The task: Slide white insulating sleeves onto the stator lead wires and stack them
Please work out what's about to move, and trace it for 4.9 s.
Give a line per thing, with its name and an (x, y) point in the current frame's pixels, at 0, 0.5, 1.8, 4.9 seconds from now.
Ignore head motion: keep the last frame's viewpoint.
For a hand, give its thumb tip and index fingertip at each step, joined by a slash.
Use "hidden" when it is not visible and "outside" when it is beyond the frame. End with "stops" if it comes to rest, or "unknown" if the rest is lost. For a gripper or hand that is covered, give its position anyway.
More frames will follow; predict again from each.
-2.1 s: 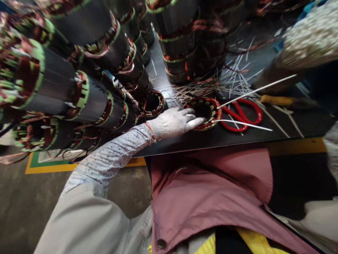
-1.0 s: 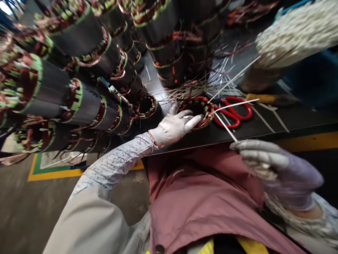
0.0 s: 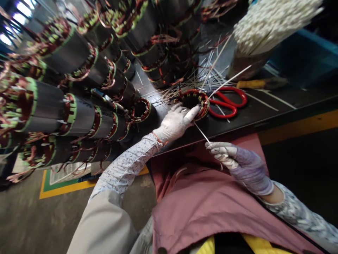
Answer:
yellow-handled tool: (255, 84) (255, 84) (255, 84) (263, 122)
white insulating sleeve: (215, 62) (217, 59) (216, 62) (204, 63)
white insulating sleeve: (230, 80) (231, 78) (227, 83) (217, 78)
white insulating sleeve: (203, 134) (204, 137) (207, 134) (298, 97)
left hand: (191, 122)/(198, 106) (181, 119)/(197, 105) (186, 119)/(195, 111) (185, 119)/(194, 111)
right hand: (216, 153)/(209, 150) (219, 156)/(213, 152) (222, 152)/(217, 147) (237, 146)/(226, 143)

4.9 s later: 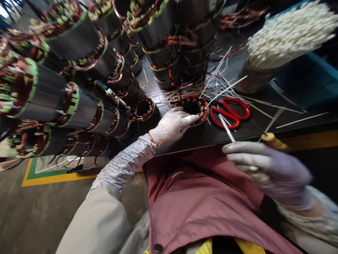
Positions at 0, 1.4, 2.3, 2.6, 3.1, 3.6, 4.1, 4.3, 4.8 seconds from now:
white insulating sleeve: (227, 129) (203, 137) (196, 119) (200, 128) (203, 127) (199, 132) (202, 127) (202, 128) (201, 131)
left hand: (189, 124)/(199, 117) (190, 124)/(199, 117) (189, 123)/(193, 106) (195, 122)/(200, 120) (195, 122)/(198, 114) (193, 123)/(192, 108) (195, 121)/(199, 119) (195, 123)/(200, 122) (195, 122)/(200, 122)
right hand: (242, 160)/(229, 154) (211, 155)/(204, 152) (200, 130)/(196, 126) (197, 132)/(196, 133) (213, 128)/(209, 124) (207, 149)/(195, 149) (199, 132)/(199, 130) (196, 127)/(197, 129) (196, 127)/(198, 131)

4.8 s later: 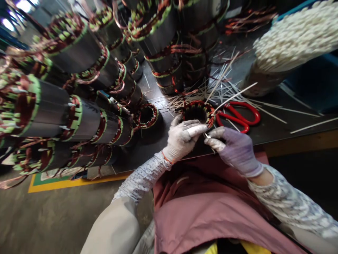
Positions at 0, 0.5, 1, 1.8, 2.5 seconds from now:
copper-wound stator: (199, 116) (199, 115) (196, 116) (191, 112) (190, 126)
red-handled scissors: (236, 116) (236, 116) (236, 116) (236, 116) (246, 150)
white insulating sleeve: (236, 95) (235, 95) (229, 95) (226, 102) (224, 107)
white insulating sleeve: (208, 138) (207, 138) (203, 140) (210, 146) (215, 151)
left hand: (201, 129)/(206, 128) (201, 131)/(208, 129) (198, 126)/(205, 125) (195, 131)/(200, 129) (195, 144)/(195, 132)
right hand: (203, 135)/(205, 138) (202, 129)/(204, 129) (227, 138)/(222, 135) (194, 110)/(194, 120) (240, 147)/(232, 131)

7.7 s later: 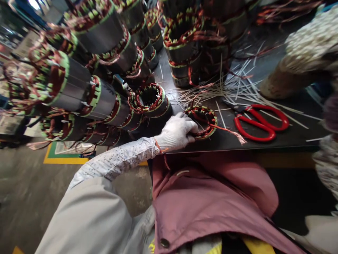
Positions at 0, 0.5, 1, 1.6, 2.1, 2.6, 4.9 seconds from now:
copper-wound stator: (201, 122) (202, 120) (203, 118) (202, 117) (201, 117) (201, 118) (208, 121)
white insulating sleeve: hidden (248, 129) (212, 152) (209, 140) (206, 136) (210, 137) (270, 128)
left hand: (191, 140)/(196, 133) (194, 137)/(202, 118) (200, 134)/(205, 119) (200, 133)/(205, 116) (205, 129)/(212, 129) (203, 131)/(213, 130) (202, 135)/(214, 131)

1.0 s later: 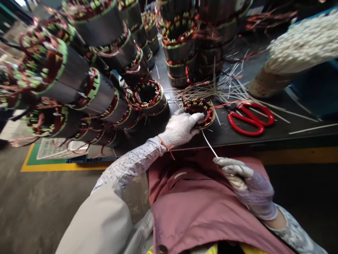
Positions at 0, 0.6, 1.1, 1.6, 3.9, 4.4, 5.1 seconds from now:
white insulating sleeve: (210, 145) (207, 133) (205, 129) (207, 131) (260, 120) (261, 118) (259, 106)
left hand: (198, 130)/(202, 115) (198, 129)/(202, 112) (203, 124)/(209, 123) (201, 126)/(210, 125) (199, 130)/(210, 127) (202, 130)/(213, 126) (204, 126)/(211, 117)
right hand: (226, 170)/(223, 168) (215, 148)/(213, 146) (206, 132)/(205, 132) (202, 128)/(204, 129) unknown

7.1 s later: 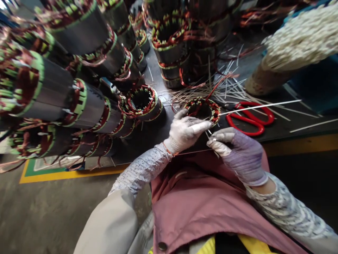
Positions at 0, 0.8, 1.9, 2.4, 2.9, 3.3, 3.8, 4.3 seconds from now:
white insulating sleeve: (260, 107) (259, 106) (242, 112) (253, 89) (230, 72) stops
white insulating sleeve: (211, 135) (212, 135) (229, 148) (253, 131) (258, 95) (259, 96) stops
white insulating sleeve: hidden hidden hidden hidden (226, 133) (216, 144) stops
left hand: (204, 127)/(211, 125) (204, 126)/(209, 122) (192, 124)/(204, 119) (189, 130)/(204, 123) (199, 130)/(209, 119) (200, 129)/(207, 116) (199, 129)/(208, 112) (200, 129)/(209, 111)

